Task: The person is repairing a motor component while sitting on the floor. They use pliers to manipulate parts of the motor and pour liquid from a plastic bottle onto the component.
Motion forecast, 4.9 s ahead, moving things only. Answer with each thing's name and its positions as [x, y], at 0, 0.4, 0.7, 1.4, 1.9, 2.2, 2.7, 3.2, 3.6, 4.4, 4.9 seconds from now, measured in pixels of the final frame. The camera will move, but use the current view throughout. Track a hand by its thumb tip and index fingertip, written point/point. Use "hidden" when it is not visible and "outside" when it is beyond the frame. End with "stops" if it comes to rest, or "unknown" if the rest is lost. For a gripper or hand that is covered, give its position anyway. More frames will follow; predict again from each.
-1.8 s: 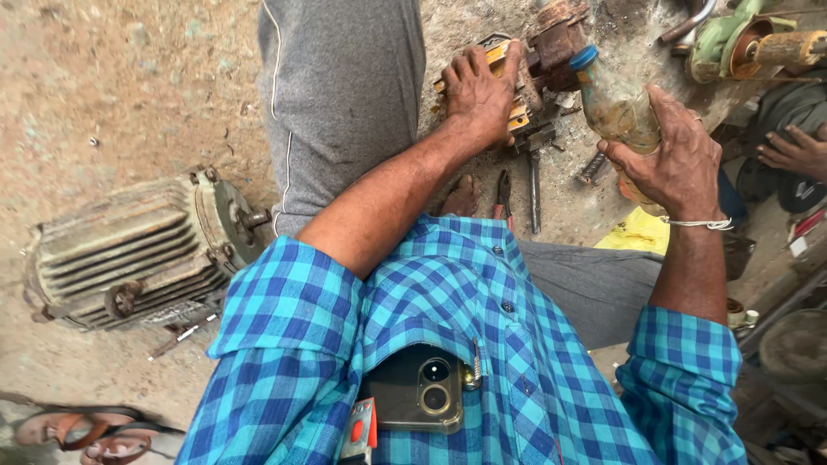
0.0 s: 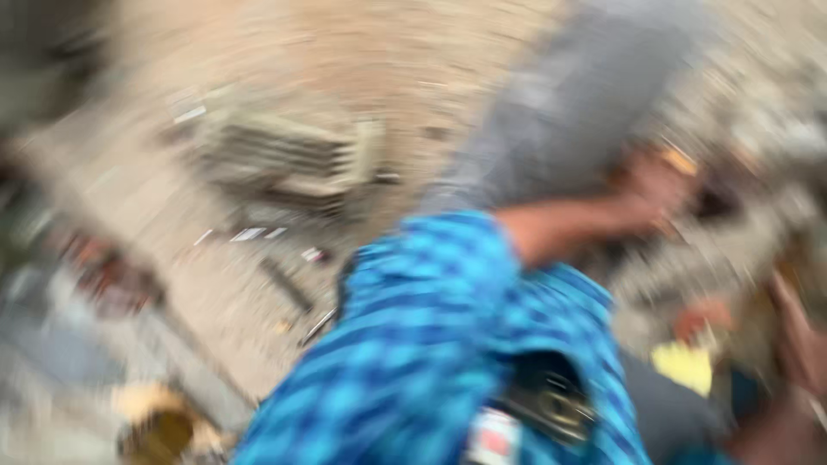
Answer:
plastic bottle with blue cap and amber liquid: hidden [801, 297] [768, 292] [752, 277] stops
red-handled pliers: [564, 282] [564, 282] [564, 282] [564, 282] [564, 282] [574, 284] [694, 285] [723, 242] [716, 229] [715, 226] [707, 232]
left hand: [640, 190]/[670, 156] [641, 221]/[679, 132] [656, 221]/[684, 138] [673, 172]/[660, 161] [668, 204]/[662, 149] [656, 232]/[687, 143] [657, 236]/[686, 145] [650, 233]/[688, 149] [636, 228]/[723, 157] [638, 226]/[710, 152] [628, 233]/[694, 151]

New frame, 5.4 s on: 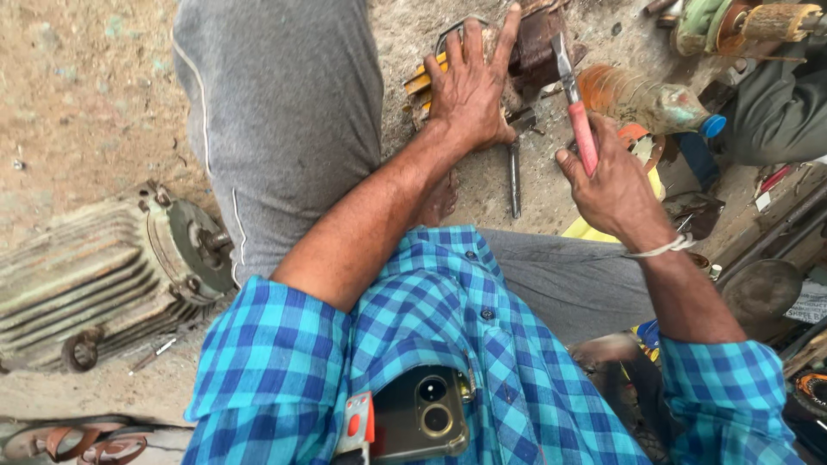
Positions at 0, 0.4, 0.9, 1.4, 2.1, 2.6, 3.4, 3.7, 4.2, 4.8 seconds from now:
right hand: [563, 161]/[590, 124] [563, 121]/[577, 77] [565, 108]/[576, 72] [565, 158]/[590, 109] [567, 158]/[593, 101] [565, 144]/[589, 78] [562, 158]/[592, 101] [569, 118]/[580, 66] [571, 166]/[595, 111] [566, 157]/[589, 105]

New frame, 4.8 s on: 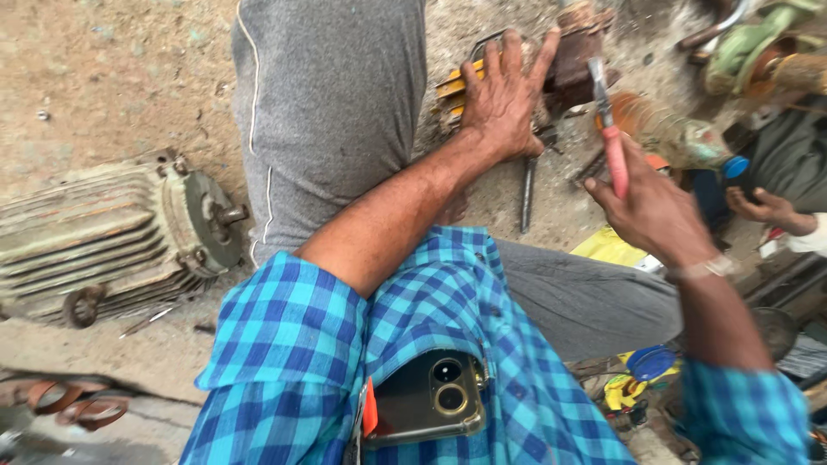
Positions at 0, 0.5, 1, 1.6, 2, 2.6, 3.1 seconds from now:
red-handled pliers: [607, 127] [606, 107] [639, 107] [615, 124] [614, 110] [614, 109] [621, 125]
left hand: [537, 152]/[551, 28] [541, 144]/[557, 24] [561, 134]/[574, 31] [543, 150]/[560, 25] [545, 150]/[561, 24] [548, 154]/[563, 28] [552, 155]/[562, 28]
right hand: [593, 178]/[622, 128] [600, 121]/[608, 78] [626, 138]/[638, 100] [603, 183]/[631, 134] [610, 154]/[627, 97] [602, 133]/[624, 84] [600, 185]/[636, 126]

